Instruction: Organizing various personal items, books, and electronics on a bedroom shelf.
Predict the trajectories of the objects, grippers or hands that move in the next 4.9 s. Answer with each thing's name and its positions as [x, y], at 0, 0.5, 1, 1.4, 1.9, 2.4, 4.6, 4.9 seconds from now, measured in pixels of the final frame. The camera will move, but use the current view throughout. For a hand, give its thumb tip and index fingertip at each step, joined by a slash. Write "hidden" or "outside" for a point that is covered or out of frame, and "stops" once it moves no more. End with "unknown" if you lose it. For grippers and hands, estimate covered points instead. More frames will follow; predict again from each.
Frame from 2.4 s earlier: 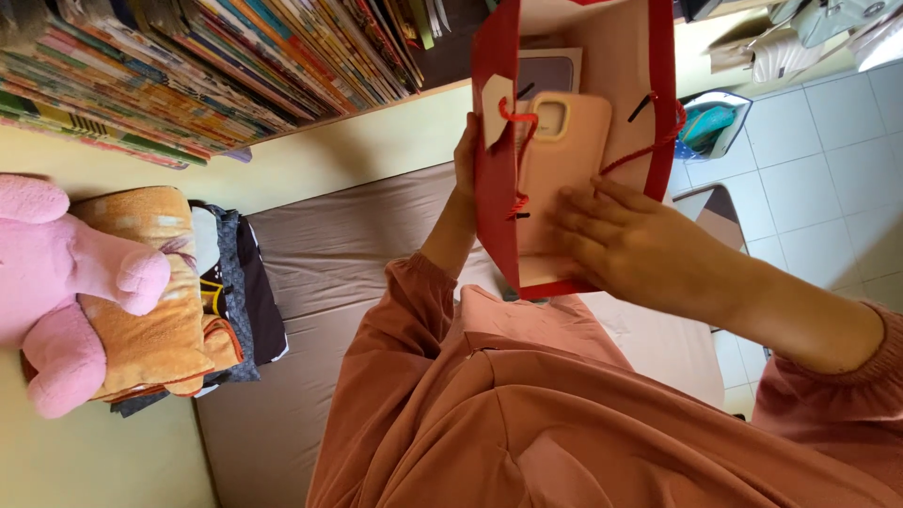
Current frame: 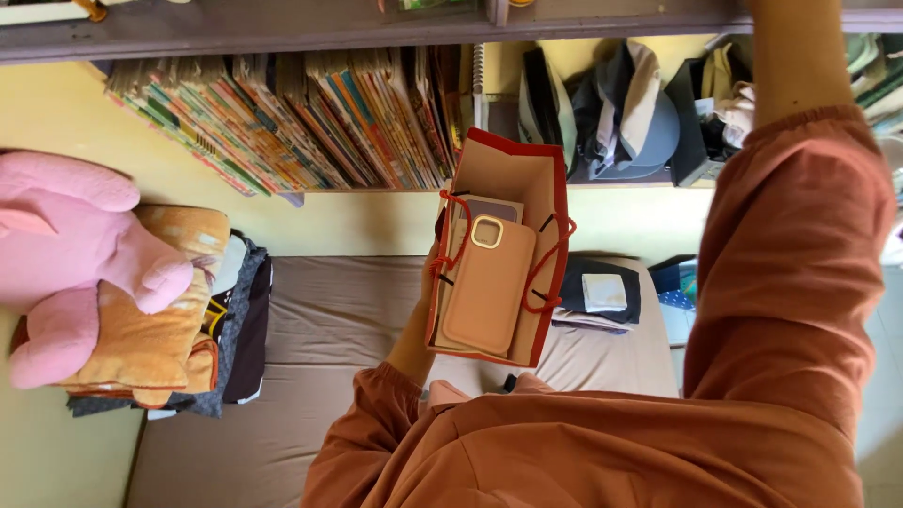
red paper gift bag: [501, 243] [487, 233] [484, 230] [485, 228] [489, 230] [494, 219] outside outside
pink phone case: [488, 284] [480, 275] [479, 272] [480, 269] [484, 270] [487, 259] hidden hidden
left hand: [436, 235]/[468, 227] [432, 240]/[465, 232] [432, 237]/[465, 228] [434, 232]/[468, 223] [434, 233]/[468, 226] [437, 220]/[478, 213] outside outside

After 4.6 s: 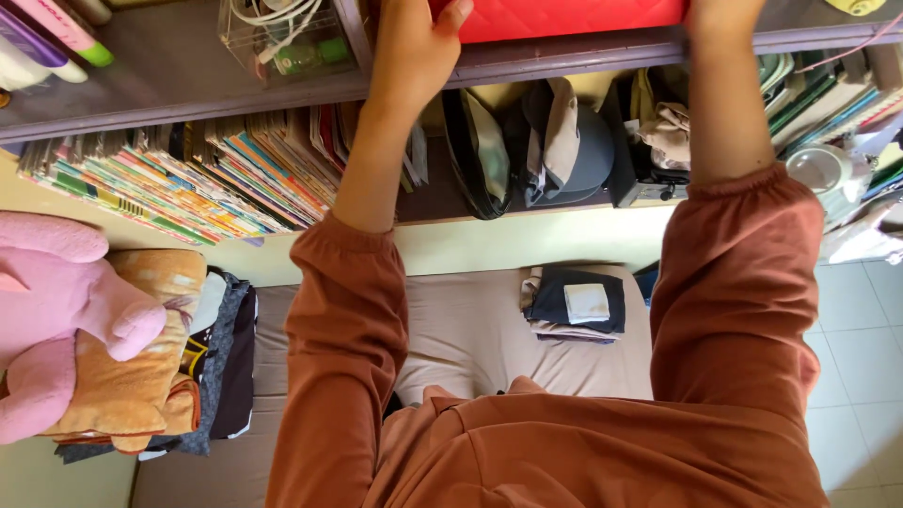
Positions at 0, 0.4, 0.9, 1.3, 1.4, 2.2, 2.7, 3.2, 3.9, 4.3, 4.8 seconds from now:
red paper gift bag: [564, 17] [559, 8] [566, 11] [564, 10] [562, 9] [385, 10] hidden hidden hidden hidden hidden
left hand: [468, 4]/outside [464, 3]/outside [464, 15]/outside [469, 17]/[464, 2] [470, 16]/[464, 3] [320, 235]/[347, 197] [164, 322]/[183, 288] [18, 310]/[41, 272] outside outside outside

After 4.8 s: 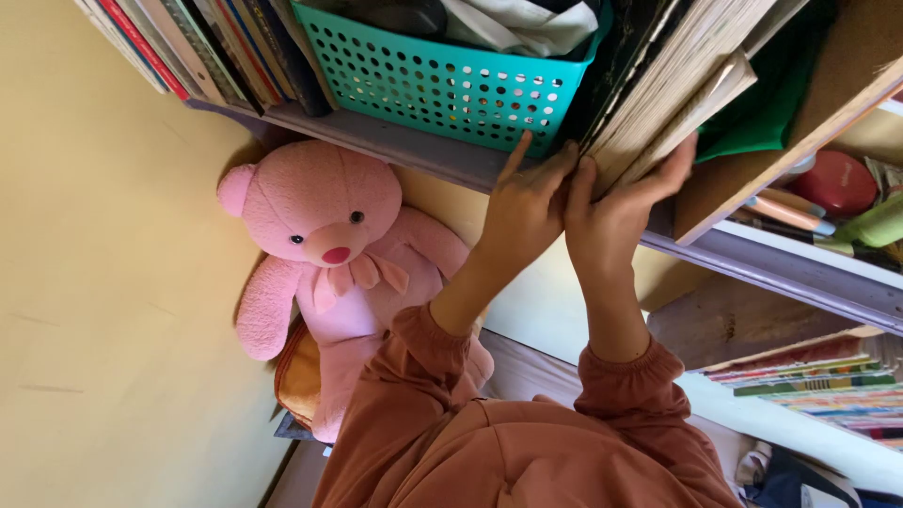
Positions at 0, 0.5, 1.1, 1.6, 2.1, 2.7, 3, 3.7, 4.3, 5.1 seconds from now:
teal perforated plastic basket: [444, 78] [444, 78] [475, 83] [466, 67] [510, 69] stops
bunch of worn books: [670, 92] [710, 131] stops
green spray bottle with lilac cap: [878, 223] [878, 223] [878, 223] [878, 223] [878, 223] outside [798, 229] [729, 227] [728, 226] [637, 284]
jar with blue-grey lid: [800, 165] [800, 165] [800, 165] [800, 165] [800, 165] [800, 165] [800, 165] [773, 140] [829, 140] [708, 324]
left hand: [569, 178]/[574, 144] [495, 104]/[496, 62] [457, 47]/[459, 39] [506, 85]/[434, 18] [672, 235]/[683, 225] [812, 270]/[825, 245] [846, 280]/[849, 197] [778, 254]/[768, 226] [783, 250]/[765, 229] [685, 328]/[670, 270]
right hand: [589, 164]/[687, 142] [552, 171]/[543, 144] [543, 72]/[542, 62] [495, 143]/[542, 83] [725, 265]/[721, 261] [879, 203]/outside [828, 262]/[871, 218] [750, 163]/[786, 110] [799, 160]/[828, 130] [699, 370]/[746, 291]

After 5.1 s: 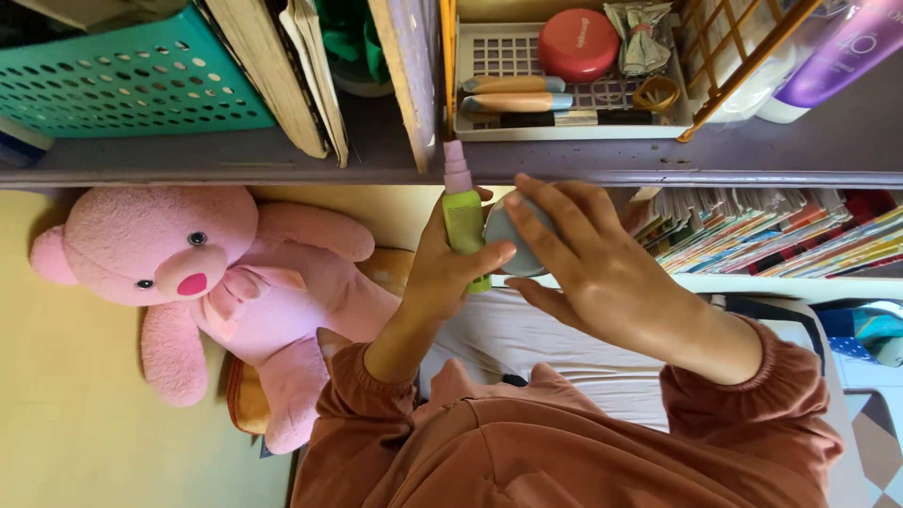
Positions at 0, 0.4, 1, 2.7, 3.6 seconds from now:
jar with blue-grey lid: [519, 236] [522, 236] [523, 237] [536, 244] [525, 235]
peach cosmetic tubes with blue caps: [515, 95] [504, 94] [551, 52] [504, 40] [479, 53]
left hand: [506, 246]/[486, 193] [502, 249]/[485, 210] [501, 247]/[489, 214] [508, 255]/[504, 213] [498, 246]/[492, 209]
right hand: [519, 284]/[509, 198] [531, 97]/[524, 58] [561, 32]/[559, 44] [517, 29]/[523, 26] [535, 104]/[530, 88]

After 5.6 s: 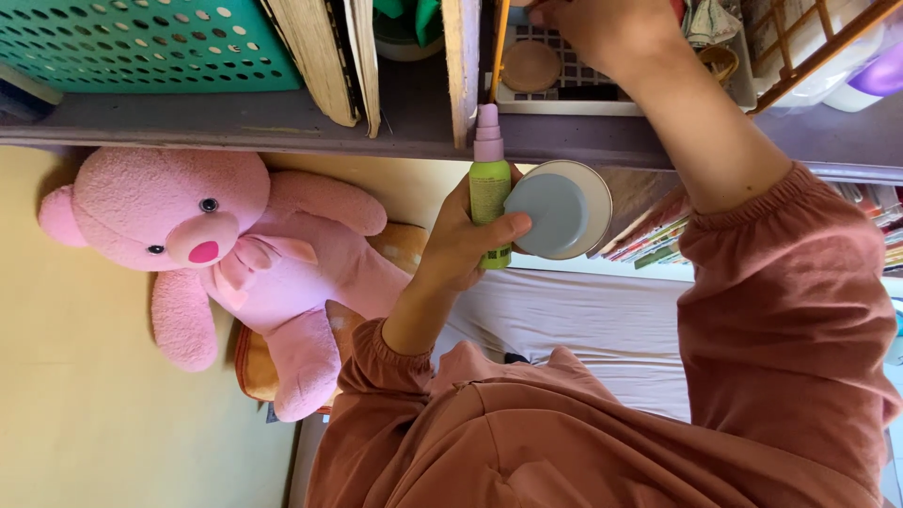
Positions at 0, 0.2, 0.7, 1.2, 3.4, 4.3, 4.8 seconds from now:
green spray bottle with lilac cap: [490, 190] [491, 190] [489, 185] [492, 185] [862, 231] [515, 189] [483, 188]
jar with blue-grey lid: [556, 210] [557, 211] [554, 204] [560, 205] outside [589, 195] [553, 193]
slim black makeup brush: [590, 93] [590, 93] [590, 87] [601, 50] hidden hidden hidden
left hand: [523, 218]/[520, 180] [523, 218]/[520, 180] [522, 210]/[517, 174] [526, 213]/[520, 177] outside/[886, 234] [568, 212]/[544, 176] [527, 206]/[508, 171]
right hand: [542, 6]/[547, 7] [588, 27]/[588, 18] [593, 108]/[592, 77] [613, 59]/[593, 37] unknown

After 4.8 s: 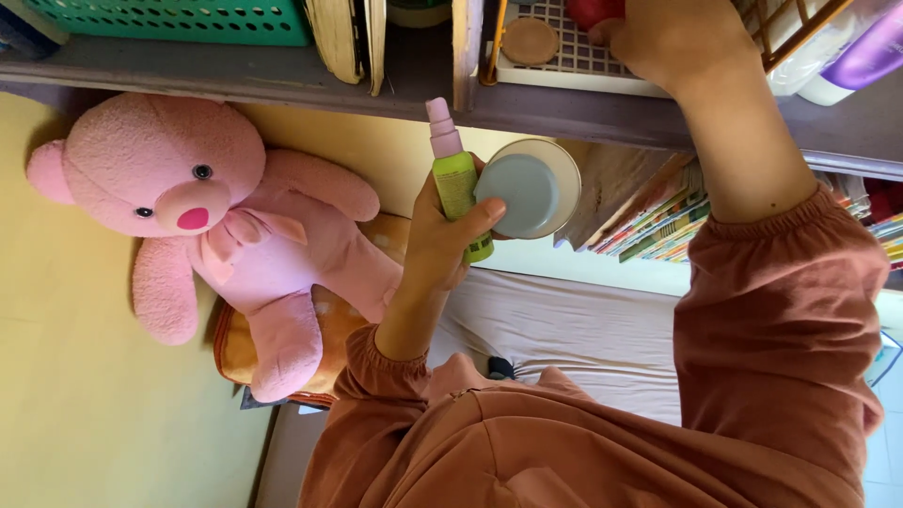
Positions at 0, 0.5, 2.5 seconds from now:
jar with blue-grey lid: [525, 190] [535, 182] [543, 180]
left hand: [498, 201]/[482, 167] [503, 194]/[490, 165] [517, 199]/[503, 160]

